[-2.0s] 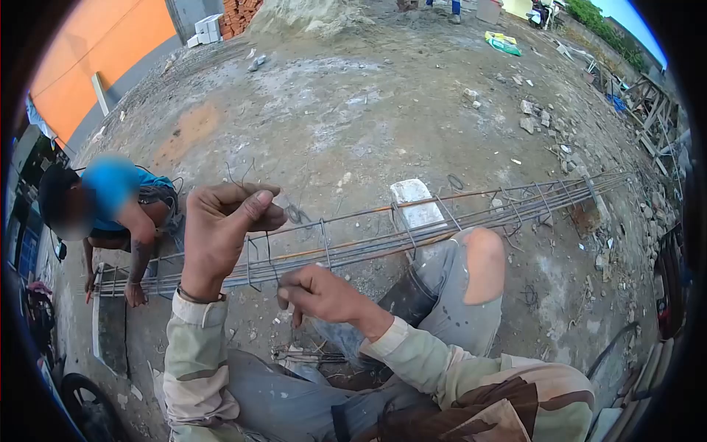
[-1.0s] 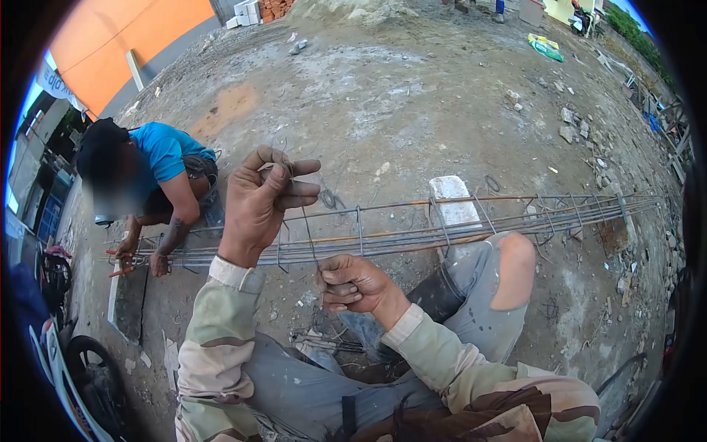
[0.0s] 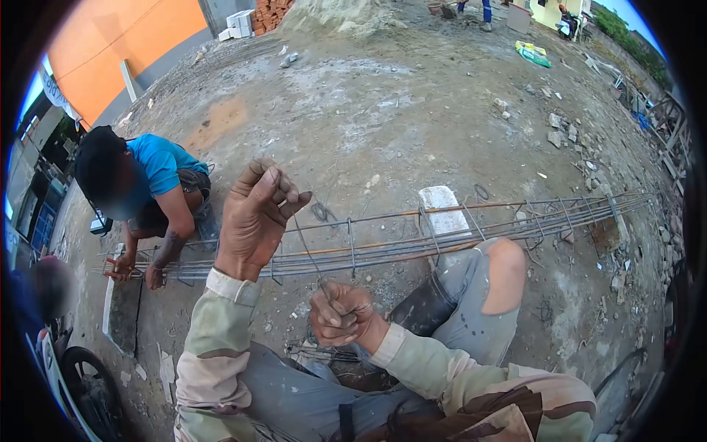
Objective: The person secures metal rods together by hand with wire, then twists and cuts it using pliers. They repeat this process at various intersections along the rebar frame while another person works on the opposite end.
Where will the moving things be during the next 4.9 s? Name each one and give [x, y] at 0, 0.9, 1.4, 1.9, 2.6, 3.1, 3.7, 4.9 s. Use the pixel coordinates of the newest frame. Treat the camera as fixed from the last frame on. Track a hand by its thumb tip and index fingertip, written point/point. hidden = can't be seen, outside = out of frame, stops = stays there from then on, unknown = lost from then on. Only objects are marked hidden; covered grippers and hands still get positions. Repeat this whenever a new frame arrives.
thin tie wire: [303, 241] [305, 239] [308, 222] [309, 235] [243, 289] [244, 310] [264, 312] [277, 303]
left hand: [269, 173]/[276, 169] [273, 182]/[278, 180] [250, 184]/[259, 184] [280, 186]/[280, 182] [205, 243]/[213, 238] [209, 276]/[219, 275] [252, 298]/[249, 287] [283, 307]/[282, 300]
right hand: [342, 302]/[339, 320] [324, 260]/[321, 270] [337, 253]/[337, 263] [326, 262]/[330, 274] [274, 314]/[271, 315] [277, 332]/[273, 336] [278, 324]/[274, 330] [276, 301]/[273, 295]

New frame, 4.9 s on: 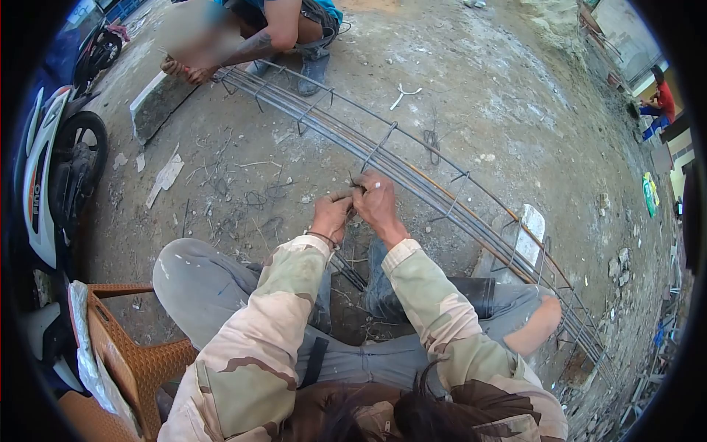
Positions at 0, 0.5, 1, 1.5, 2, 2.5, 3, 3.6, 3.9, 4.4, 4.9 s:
thin tie wire: [351, 189] [353, 179] [352, 179] [367, 160] [365, 158] [367, 164] stops
left hand: [352, 196]/[354, 190] [350, 194]/[351, 191] [348, 182]/[351, 180] [360, 161]/[361, 159] [368, 161]/[366, 161] [366, 160]/[367, 163] [370, 162]/[368, 165] [368, 160]/[369, 161] [369, 162]/[369, 162] [369, 159]/[367, 160] [363, 159]/[367, 161]
right hand: [355, 187]/[356, 180] [358, 187]/[356, 181] [387, 171]/[387, 167] [386, 150]/[389, 143] [363, 150]/[372, 150] [375, 181]/[372, 167] [377, 188]/[375, 173] [398, 179]/[399, 175] [400, 177]/[403, 167] [402, 174]/[407, 161] [403, 174]/[411, 168]

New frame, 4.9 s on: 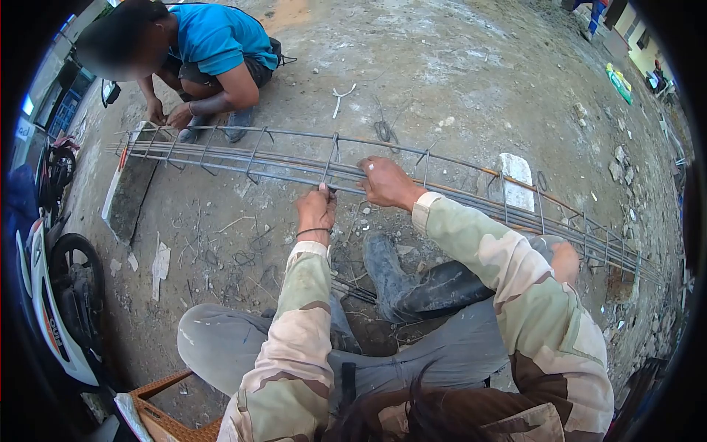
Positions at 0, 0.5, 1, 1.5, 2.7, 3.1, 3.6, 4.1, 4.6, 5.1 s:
thin tie wire: [326, 187] [325, 186] [326, 181] [322, 192] [330, 198] [326, 196] [312, 191] stops
long metal pliers: [352, 291] [352, 291] [352, 291] [352, 291] [352, 291] [352, 291] [325, 285] [308, 270] [306, 257] [302, 242]
left hand: [320, 183]/[324, 183] [322, 183]/[325, 177] [322, 184]/[321, 176] [322, 195]/[321, 189] [340, 203]/[340, 201] [326, 205]/[326, 207] [295, 189]/[293, 190] [297, 188]/[297, 191] [298, 191]/[298, 195] [299, 193]/[299, 197]
right hand: [361, 182]/[367, 173] [358, 178]/[351, 157] [325, 184]/[328, 179] [327, 194]/[321, 186] [335, 267]/[334, 256] [347, 288]/[344, 279] [346, 296]/[344, 283] [332, 287]/[332, 276] [313, 270]/[316, 260] [306, 258]/[309, 255]

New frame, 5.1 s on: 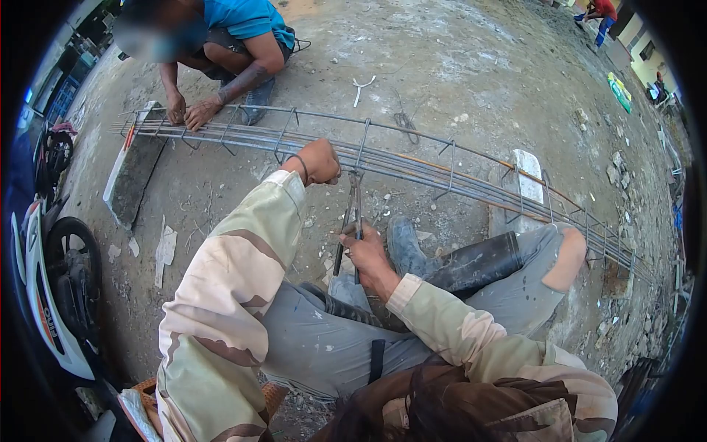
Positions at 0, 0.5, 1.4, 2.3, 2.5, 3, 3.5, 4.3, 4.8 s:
thin tie wire: [348, 169] [348, 171] [356, 177] [357, 178] [356, 177] [357, 178] [357, 177] [353, 180] [358, 184]
long metal pliers: [352, 215] [347, 213] [377, 205] [374, 209] [374, 211] [380, 215] [385, 208] [373, 223] [387, 223]
left hand: [336, 172]/[335, 176] [337, 178]/[337, 180] [368, 185]/[360, 196] [366, 182]/[362, 195] [368, 183]/[360, 194] [372, 181]/[372, 195] [377, 178]/[370, 192] [367, 185]/[356, 202] [367, 184]/[371, 192]
right hand: [341, 237]/[344, 234] [338, 223]/[337, 240] [349, 236]/[348, 251] [356, 242]/[368, 247] [362, 243]/[372, 243] [370, 229]/[353, 253] [374, 234]/[368, 247] [372, 242]/[354, 258] [383, 239]/[369, 265]

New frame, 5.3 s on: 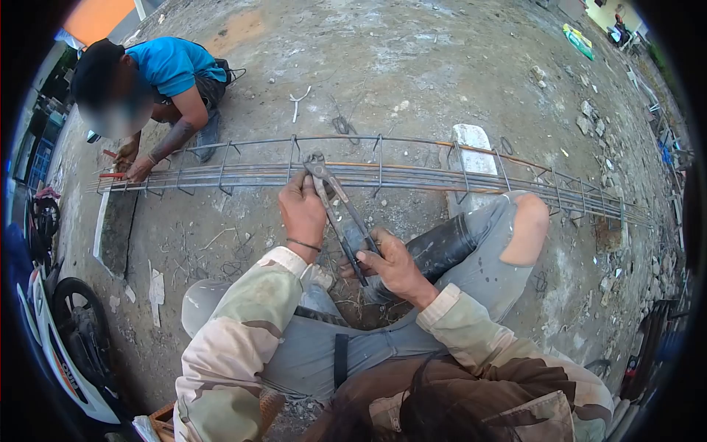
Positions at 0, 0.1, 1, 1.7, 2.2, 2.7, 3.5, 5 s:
thin tie wire: [304, 171] [320, 149] [359, 159] [358, 220] [371, 212] [376, 187] [381, 199] [363, 213]
long metal pliers: [340, 213] [356, 201] [540, 182] [514, 144] hidden hidden hidden hidden
left hand: [308, 177]/[310, 163] [313, 155]/[316, 143] [360, 162]/[368, 169] [356, 221]/[366, 223] [366, 211]/[369, 209] [380, 193]/[379, 185] [385, 205]/[387, 202] [357, 216]/[358, 214]
right hand: [359, 251]/[355, 249] [372, 253]/[367, 236] [540, 208]/[546, 211] [465, 187]/[455, 134] [465, 181]/[454, 127] [381, 176]/[378, 176] [387, 186]/[380, 192] [370, 154]/[365, 142]

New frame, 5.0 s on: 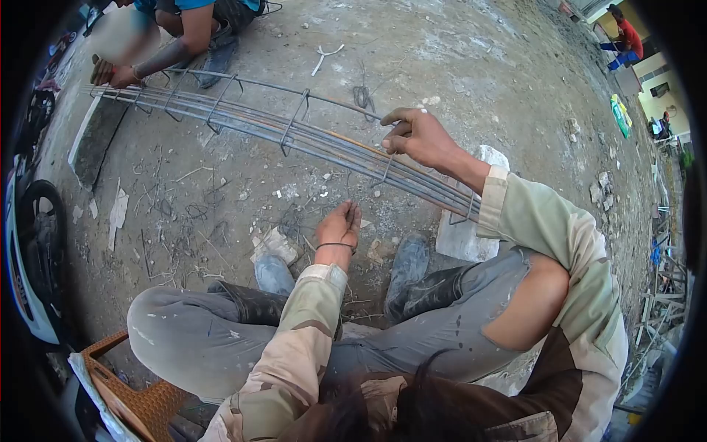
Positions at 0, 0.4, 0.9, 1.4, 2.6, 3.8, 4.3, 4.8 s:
thin tie wire: [352, 200] [349, 180] [364, 163] [381, 179] [386, 183] [379, 182] [373, 180] [374, 182]
left hand: [345, 202]/[347, 199] [347, 187]/[348, 185] [356, 177]/[355, 171] [378, 185]/[380, 178] [385, 178]/[379, 185] [380, 179]/[379, 179] [376, 179]/[376, 176] [374, 181]/[379, 174]
right hand: [387, 145]/[385, 128] [391, 146]/[390, 133] [379, 153]/[375, 142] [393, 170]/[390, 165] [398, 206]/[398, 199] [427, 193]/[429, 190] [430, 193]/[434, 179] [429, 194]/[431, 177]

